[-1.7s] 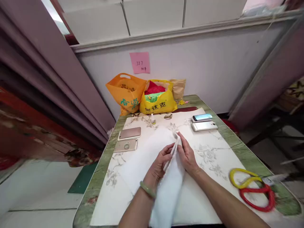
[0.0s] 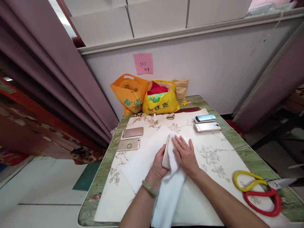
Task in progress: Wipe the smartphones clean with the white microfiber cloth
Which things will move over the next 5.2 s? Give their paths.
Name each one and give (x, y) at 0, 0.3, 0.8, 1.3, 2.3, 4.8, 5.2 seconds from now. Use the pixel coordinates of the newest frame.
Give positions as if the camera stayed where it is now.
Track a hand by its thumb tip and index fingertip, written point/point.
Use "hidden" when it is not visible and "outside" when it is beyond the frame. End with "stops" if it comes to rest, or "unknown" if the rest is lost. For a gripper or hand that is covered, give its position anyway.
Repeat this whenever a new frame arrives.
white microfiber cloth: (172, 179) (170, 179) (172, 180) (171, 181) (171, 176) (168, 180) (168, 185)
white smartphone: (167, 153) (165, 144) (166, 156) (170, 149) (165, 148) (165, 154) (167, 151)
left hand: (167, 146)/(173, 145) (161, 144)/(170, 143) (167, 145)/(175, 144) (168, 151)/(170, 147) (160, 142)/(170, 141) (168, 150)/(173, 149) (169, 148)/(173, 148)
right hand: (175, 150)/(172, 139) (169, 161)/(162, 153) (176, 150)/(171, 141) (168, 162)/(162, 150) (175, 154)/(168, 150) (172, 152)/(170, 151) (170, 154)/(169, 151)

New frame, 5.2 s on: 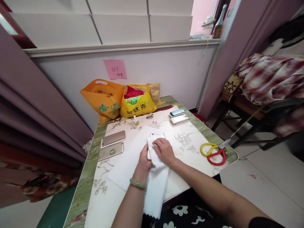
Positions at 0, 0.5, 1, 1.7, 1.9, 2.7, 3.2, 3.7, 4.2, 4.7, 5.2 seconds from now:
white microfiber cloth: (157, 172) (159, 171) (159, 169) (158, 173) (157, 172) (157, 160) (158, 154) (152, 165) (157, 163) (155, 158) (153, 165)
white smartphone: (152, 146) (152, 145) (153, 145) (152, 145) (151, 145) (147, 148) (147, 146) (147, 141) (149, 142) (148, 142) (149, 137)
left hand: (152, 142)/(156, 141) (153, 143)/(156, 141) (151, 142)/(156, 140) (149, 144)/(155, 143) (148, 144)/(155, 144) (146, 141)/(157, 139) (146, 138)/(156, 136) (142, 136)/(152, 134) (151, 140)/(154, 138) (144, 136)/(153, 134) (143, 138)/(153, 138)
right hand: (154, 147)/(153, 144) (155, 145)/(155, 139) (155, 145)/(155, 139) (154, 150)/(151, 142) (153, 151)/(151, 142) (150, 127)/(151, 126) (145, 124)/(146, 124) (150, 152)/(155, 147) (164, 182)/(166, 180) (159, 145)/(154, 138) (149, 159)/(145, 144)

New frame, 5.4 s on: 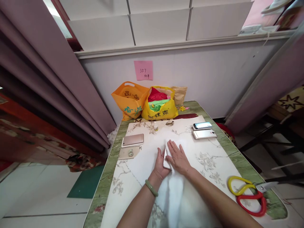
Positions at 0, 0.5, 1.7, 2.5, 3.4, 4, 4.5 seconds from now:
white microfiber cloth: (172, 181) (172, 181) (172, 186) (172, 182) (172, 184) (174, 175) (173, 173)
white smartphone: (167, 156) (166, 153) (168, 150) (166, 157) (170, 152) (166, 155) (170, 150)
left hand: (162, 147)/(171, 145) (162, 148)/(170, 147) (167, 151)/(173, 150) (167, 150)/(172, 147) (168, 154)/(170, 152) (169, 152)/(177, 152) (173, 153)/(177, 152)
right hand: (167, 156)/(168, 143) (164, 163)/(163, 148) (167, 172)/(163, 157) (167, 159)/(166, 146) (170, 173)/(163, 158) (172, 150)/(172, 138) (180, 144)/(179, 151)

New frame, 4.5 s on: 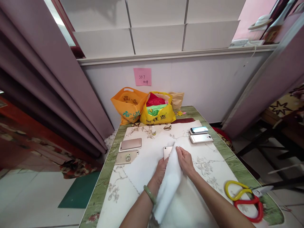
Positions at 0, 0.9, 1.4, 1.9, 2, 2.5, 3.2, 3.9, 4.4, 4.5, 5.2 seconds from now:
white microfiber cloth: (171, 177) (169, 182) (170, 182) (169, 182) (170, 182) (168, 186) (168, 188) (162, 180) (167, 187) stops
white smartphone: (167, 154) (165, 154) (165, 151) (160, 151) (162, 150) (167, 168) (167, 170) (165, 159) (166, 160) (167, 161) (167, 163)
left hand: (170, 156)/(175, 156) (164, 151)/(165, 152) (164, 147)/(164, 151) (156, 146)/(157, 147) (160, 148)/(160, 147) (166, 165)/(166, 170) (171, 158)/(168, 164) (162, 152)/(162, 157) (163, 154)/(162, 159) (164, 154)/(162, 160) (166, 156)/(167, 162)
right hand: (177, 148)/(176, 155) (173, 152)/(173, 159) (174, 155)/(174, 162) (173, 158)/(176, 166) (177, 155)/(178, 163) (181, 155)/(181, 161) (179, 155)/(180, 161) (167, 201)/(160, 189) (195, 216)/(195, 215) (188, 195)/(189, 191) (180, 164)/(175, 166)

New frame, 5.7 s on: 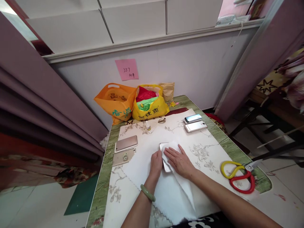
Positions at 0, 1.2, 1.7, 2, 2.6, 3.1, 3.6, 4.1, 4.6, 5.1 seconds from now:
white microfiber cloth: (166, 180) (166, 181) (166, 182) (166, 181) (166, 182) (167, 183) (168, 184) (167, 182) (167, 183) (175, 184)
white smartphone: (166, 157) (167, 157) (167, 158) (167, 158) (167, 158) (167, 158) (168, 159) (165, 158) (165, 159) (174, 161)
left hand: (162, 150)/(165, 156) (164, 152)/(164, 147) (164, 152)/(164, 148) unknown
right hand: (169, 160)/(164, 151) (174, 165)/(164, 160) (179, 166)/(169, 159) (172, 158)/(162, 152) (172, 160)/(163, 155) (177, 166)/(168, 159) (176, 154)/(172, 153) (177, 156)/(173, 154) (174, 150)/(181, 157) (200, 154)/(200, 157)

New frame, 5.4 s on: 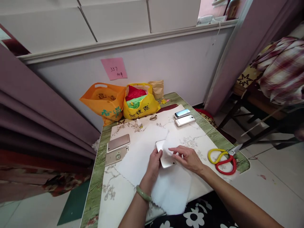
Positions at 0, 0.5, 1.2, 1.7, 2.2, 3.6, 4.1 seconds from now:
white microfiber cloth: (164, 177) (165, 177) (172, 178) (169, 170) (170, 175) (169, 166) (165, 174)
white smartphone: (165, 154) (163, 156) (166, 159) (161, 142) (166, 154) (161, 139) (160, 159)
left hand: (164, 150)/(164, 147) (161, 153)/(162, 149) (165, 147)/(166, 153) (156, 135)/(159, 142) (166, 144)/(166, 150) (156, 139)/(158, 141) (160, 150)/(159, 154)
right hand: (177, 150)/(174, 147) (163, 146)/(166, 151) (171, 141)/(168, 146) (169, 143)/(167, 149) (171, 140)/(168, 146) (173, 140)/(169, 143) (168, 145)/(170, 149)

